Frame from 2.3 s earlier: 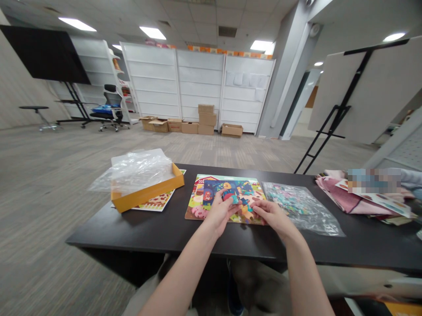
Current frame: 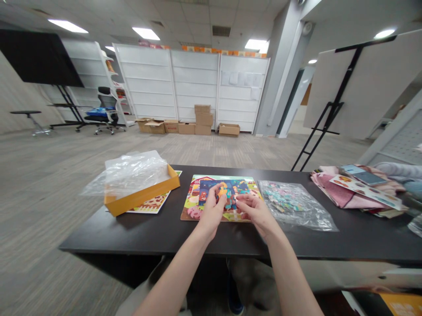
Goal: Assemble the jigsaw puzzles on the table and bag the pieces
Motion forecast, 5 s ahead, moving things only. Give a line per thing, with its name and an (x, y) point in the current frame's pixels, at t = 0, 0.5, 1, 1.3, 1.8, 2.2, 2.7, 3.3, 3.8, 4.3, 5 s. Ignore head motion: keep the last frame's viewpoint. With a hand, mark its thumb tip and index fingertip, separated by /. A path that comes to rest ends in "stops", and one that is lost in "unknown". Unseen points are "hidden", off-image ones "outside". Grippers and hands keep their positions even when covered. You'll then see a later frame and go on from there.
stack of colorful and brown puzzle pieces: (226, 199) (224, 199) (197, 193) (201, 198) (204, 199) (210, 199) (201, 196) (203, 199) (213, 199) (225, 198) (259, 193)
right hand: (235, 201)/(236, 200) (234, 196)/(236, 196) (227, 205)/(229, 205) (226, 205)/(229, 207) (234, 201)/(233, 204) (234, 193)/(234, 195) (219, 211)/(222, 206) (227, 199)/(230, 197) (222, 195)/(222, 195) (232, 200)/(232, 196) (262, 196)/(262, 192)

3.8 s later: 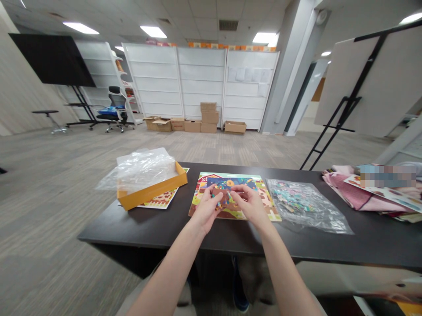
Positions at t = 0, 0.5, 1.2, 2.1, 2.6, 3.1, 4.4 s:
stack of colorful and brown puzzle pieces: (221, 197) (232, 196) (267, 192) (302, 208) hidden hidden hidden
dark blue jigsaw section: (231, 183) (231, 183) (231, 183) (231, 183) (231, 183) (231, 183) (228, 198)
clear plastic bag of puzzle pieces: (305, 205) (305, 205) (305, 205) (303, 197) (303, 197) (303, 202) (305, 205)
left hand: (226, 193)/(218, 185) (237, 204)/(232, 191) (251, 202)/(253, 192) (283, 221)/(293, 199) (281, 222)/(294, 203) (218, 200)/(217, 191) (204, 195)/(203, 195)
right hand: (230, 193)/(230, 193) (240, 198)/(240, 195) (271, 195)/(271, 191) (306, 206)/(306, 207) unknown

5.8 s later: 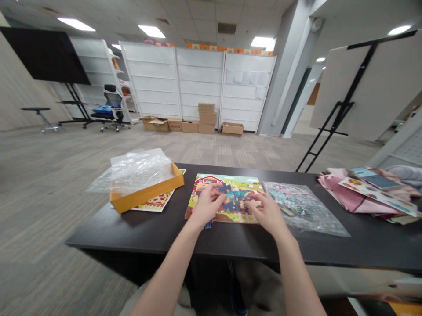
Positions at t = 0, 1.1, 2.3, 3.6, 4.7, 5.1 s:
dark blue jigsaw section: (231, 201) (231, 201) (229, 201) (217, 203) stops
left hand: (227, 196)/(223, 188) (224, 201)/(222, 193) (222, 198)/(217, 189) (206, 188)/(203, 182) (207, 195)/(205, 189) (207, 195)/(204, 189)
right hand: (246, 201)/(247, 199) (245, 204)/(250, 203) (231, 209)/(235, 206) (211, 221)/(214, 217) (207, 218)/(212, 220) (204, 221)/(204, 222)

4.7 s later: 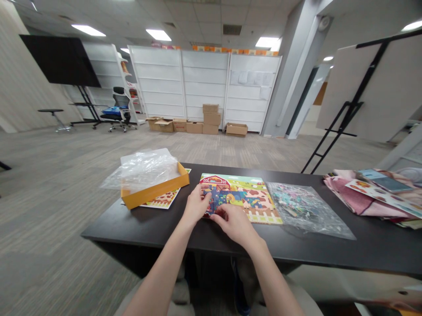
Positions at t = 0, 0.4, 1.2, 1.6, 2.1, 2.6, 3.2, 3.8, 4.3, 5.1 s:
dark blue jigsaw section: (222, 199) (222, 200) (223, 200) (223, 200) (223, 201) (213, 199) stops
handful of blue and teal puzzle pieces: (207, 193) (208, 194) (213, 188) (216, 191) (216, 192) (227, 195) (222, 191) (225, 190) (233, 196) (220, 187)
left hand: (212, 194)/(209, 188) (212, 193)/(209, 188) (214, 186)/(210, 182) (216, 188)/(213, 185) (216, 186)/(212, 184) (225, 191)/(224, 188) (221, 185)/(222, 182) (227, 194)/(222, 185) (237, 197)/(232, 189) (225, 189)/(219, 182)
right hand: (212, 216)/(216, 219) (209, 219)/(209, 220) (226, 203)/(227, 203) (225, 208)/(229, 208) (226, 204)/(228, 204) (239, 193)/(240, 195) (258, 203)/(260, 202) (258, 204)/(261, 201) (242, 197)/(248, 197) (246, 205)/(246, 196)

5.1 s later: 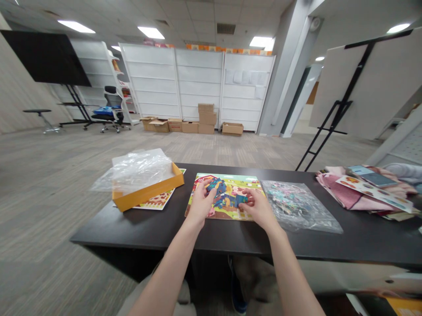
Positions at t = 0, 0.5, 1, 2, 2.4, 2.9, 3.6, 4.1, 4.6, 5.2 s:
dark blue jigsaw section: (224, 201) (224, 201) (224, 201) (224, 201) (224, 201) (224, 201) (212, 198) (211, 203) (207, 198) (221, 199)
handful of blue and teal puzzle pieces: (215, 186) (232, 195) (231, 192) (310, 204) (301, 208) hidden hidden hidden hidden hidden
clear plastic bag of puzzle pieces: (298, 205) (298, 205) (298, 205) (297, 196) (302, 197) (298, 196) (301, 203) stops
left hand: (220, 188)/(214, 181) (235, 198)/(231, 188) (233, 198)/(230, 187) (283, 215)/(286, 196) (287, 227)/(297, 205) (282, 231)/(295, 211) (205, 198)/(206, 188) (206, 202)/(207, 185) unknown
right hand: (241, 203)/(241, 195) (242, 194)/(244, 192) (236, 196)/(237, 190) (318, 206)/(319, 202) (307, 202)/(314, 205) (310, 200)/(310, 203) (310, 195)/(313, 189) (232, 198)/(230, 192) (221, 204)/(221, 202) (231, 198)/(235, 208)

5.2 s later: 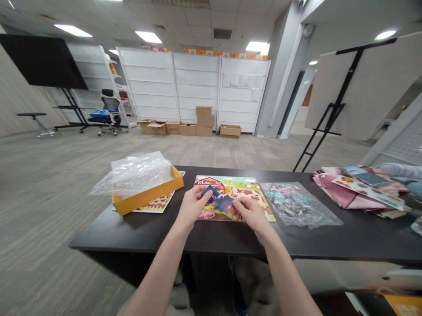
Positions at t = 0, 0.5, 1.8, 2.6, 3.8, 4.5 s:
dark blue jigsaw section: (221, 201) (222, 197) (225, 201) (252, 197) hidden hidden
clear plastic bag of puzzle pieces: (298, 204) (298, 204) (298, 204) (298, 204) (303, 195) (303, 200)
left hand: (216, 190)/(213, 191) (223, 198)/(221, 192) (216, 198)/(219, 195) (248, 198)/(246, 189) (291, 239)/(298, 212) (282, 238)/(289, 223)
right hand: (230, 200)/(235, 209) (231, 197)/(230, 203) (235, 199)/(235, 196) (258, 197)/(259, 193) unknown

